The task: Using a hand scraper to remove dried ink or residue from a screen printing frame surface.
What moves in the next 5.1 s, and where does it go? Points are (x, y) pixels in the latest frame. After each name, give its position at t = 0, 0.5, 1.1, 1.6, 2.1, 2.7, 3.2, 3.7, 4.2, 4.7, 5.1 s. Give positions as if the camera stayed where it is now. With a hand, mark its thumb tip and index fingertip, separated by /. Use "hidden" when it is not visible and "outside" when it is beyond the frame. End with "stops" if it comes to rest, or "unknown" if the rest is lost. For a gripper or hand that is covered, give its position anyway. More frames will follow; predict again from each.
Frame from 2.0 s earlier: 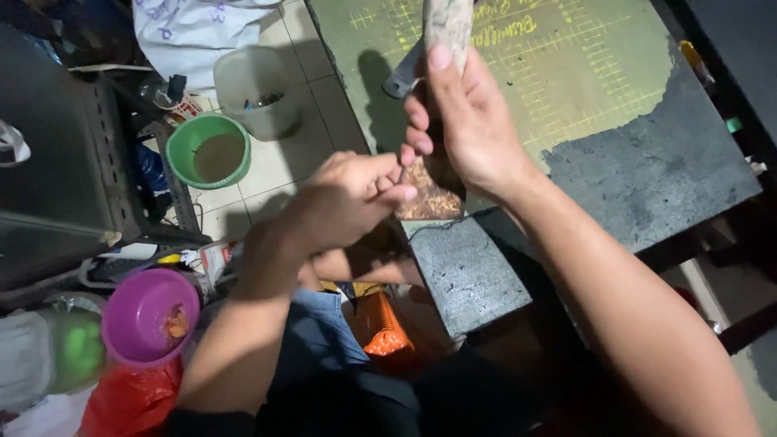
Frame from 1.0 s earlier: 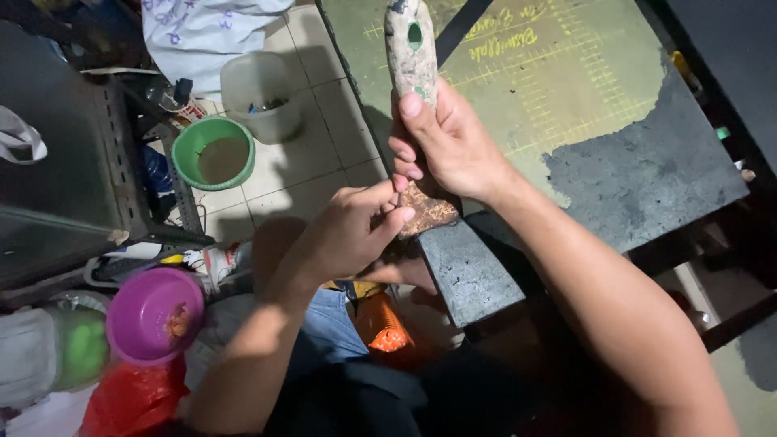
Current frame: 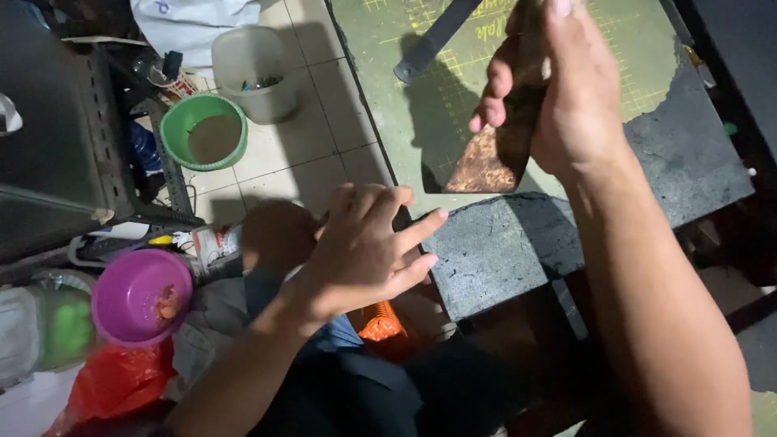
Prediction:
rusty hand scraper with a pale handle: (520, 83) (456, 101) (452, 102) (427, 106) (424, 121) (428, 122) (431, 110) (434, 109) (434, 128) (442, 103) (439, 122)
left hand: (432, 258)/(436, 214) (429, 194)/(422, 183) (412, 193)/(406, 198) (401, 195)/(390, 204) (396, 209)/(384, 217) (396, 208)/(385, 215) (397, 204)/(382, 210) (397, 202)/(387, 207) (406, 214)/(391, 221) (403, 194)/(393, 201) (410, 208)/(396, 214)
right hand: (549, 6)/(513, 34) (433, 47)/(443, 73) (434, 49)/(436, 78) (391, 63)/(417, 82) (388, 82)/(417, 102) (391, 83)/(418, 103) (400, 71)/(418, 102) (401, 59)/(418, 98) (407, 98)/(422, 134) (418, 55)/(428, 90) (409, 87)/(429, 119)

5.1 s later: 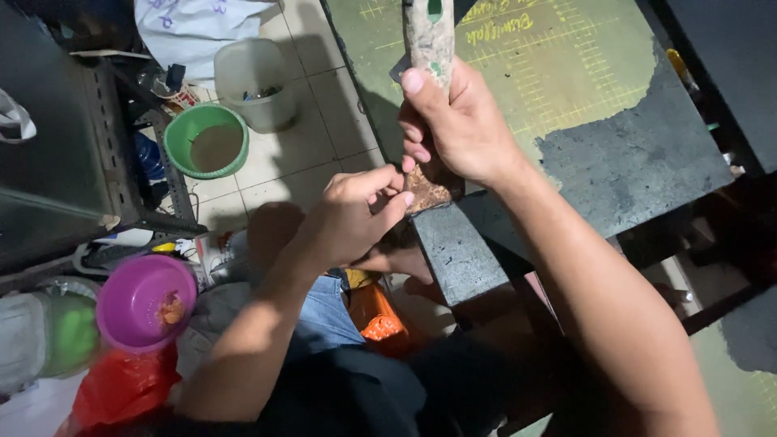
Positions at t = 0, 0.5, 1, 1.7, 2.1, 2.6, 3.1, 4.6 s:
rusty hand scraper with a pale handle: (430, 112) (424, 118) (446, 73) (619, 60) (574, 58) (640, 71) (627, 86) (597, 92)
left hand: (406, 197)/(393, 202) (404, 200)/(392, 203) (387, 180)/(396, 165) (439, 260)/(440, 201) (463, 250)/(459, 199) (502, 244)/(500, 187) (535, 245)/(539, 182) (524, 160)/(494, 160)
right hand: (402, 79)/(421, 110) (393, 90)/(419, 113) outside/(431, 61) outside/(589, 56) (562, 24)/(549, 31) (670, 25)/(635, 21) (655, 30)/(619, 25) (626, 45)/(580, 49)

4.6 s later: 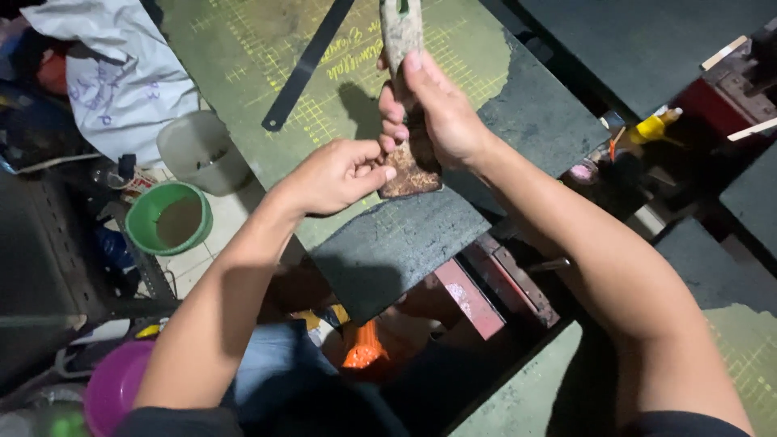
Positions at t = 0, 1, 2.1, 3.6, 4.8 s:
rusty hand scraper with a pale handle: (408, 100) (438, 99) (418, 64) (346, 116) (470, 89)
left hand: (394, 170)/(363, 178) (415, 163)/(393, 168) (388, 142)/(381, 157) (362, 176)/(329, 188) (428, 159)/(410, 165)
right hand: (407, 56)/(382, 66) (439, 50)/(416, 59) (419, 8)/(395, 37) (307, 84)/(324, 80) (478, 19)/(452, 32)

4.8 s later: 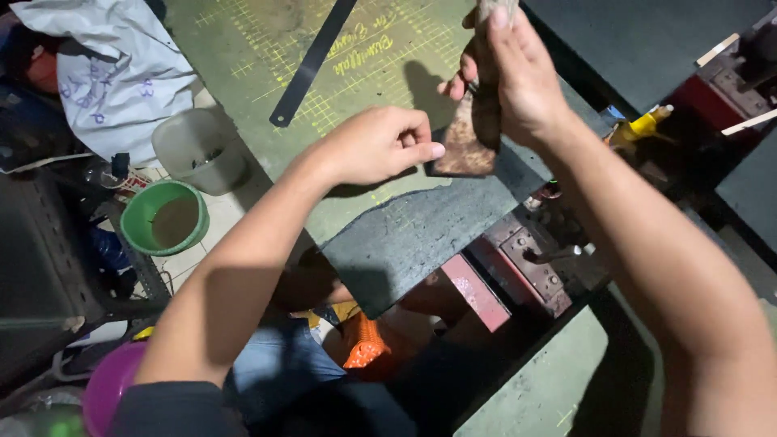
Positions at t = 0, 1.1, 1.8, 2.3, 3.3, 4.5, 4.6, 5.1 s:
rusty hand scraper with a pale handle: (482, 83) (490, 96) (487, 97) (481, 97) (503, 101) (443, 103) (442, 103) (454, 98)
left hand: (439, 153)/(422, 159) (457, 163)/(436, 168) (455, 164)/(433, 171) (451, 165)/(427, 165) (464, 165)/(447, 169) (416, 165)/(392, 171) (416, 166)/(390, 171) (416, 154)/(401, 166)
right hand: (493, 14)/(465, 27) (506, 32)/(479, 46) (504, 37)/(478, 54) (501, 36)/(466, 48) (523, 44)/(500, 59) (429, 57)/(435, 62) (428, 59)/(438, 74) (464, 30)/(455, 43)

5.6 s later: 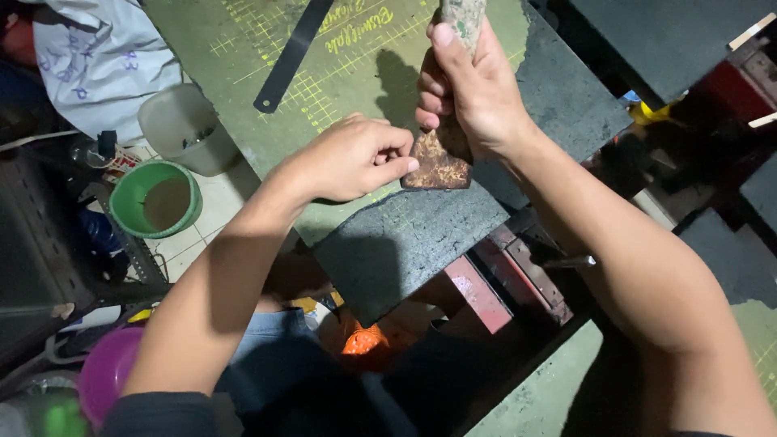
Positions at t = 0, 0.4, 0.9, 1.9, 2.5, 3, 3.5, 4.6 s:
rusty hand scraper with a pale handle: (449, 92) (451, 93) (450, 92) (488, 103) (491, 105) (429, 89) (427, 96) (563, 19)
left hand: (416, 165)/(387, 170) (418, 166)/(393, 170) (416, 164)/(391, 173) (440, 168)/(416, 170) (443, 166)/(421, 173) (399, 156)/(372, 168) (399, 162)/(375, 169) (396, 165)/(413, 145)
right hand: (432, 29)/(439, 39) (423, 41)/(444, 42) (442, 36)/(441, 40) (485, 39)/(493, 47) (513, 31)/(491, 44) (406, 10)/(436, 41) (399, 27)/(437, 63) outside

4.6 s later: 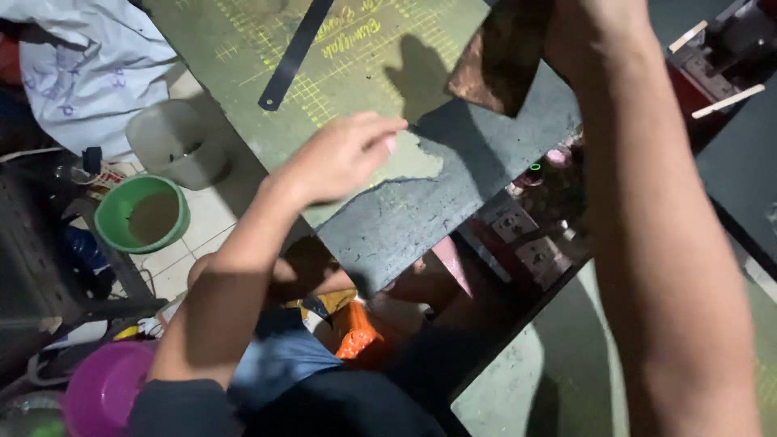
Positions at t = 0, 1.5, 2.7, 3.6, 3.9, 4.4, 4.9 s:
rusty hand scraper with a pale handle: (528, 18) (420, 77) (410, 87) (373, 86) (368, 90) (367, 96) (380, 91)
left hand: (393, 147)/(407, 131) (405, 151)/(382, 159) (409, 149)/(367, 156) (380, 137)/(342, 158) (380, 145)/(338, 163) (377, 153)/(336, 166) (375, 149)/(354, 164)
right hand: outside (429, 17)/(394, 30) (426, 29)/(388, 40) (345, 13)/(346, 46) (339, 27)/(345, 62) (340, 38)/(359, 70) (364, 9)/(367, 70)

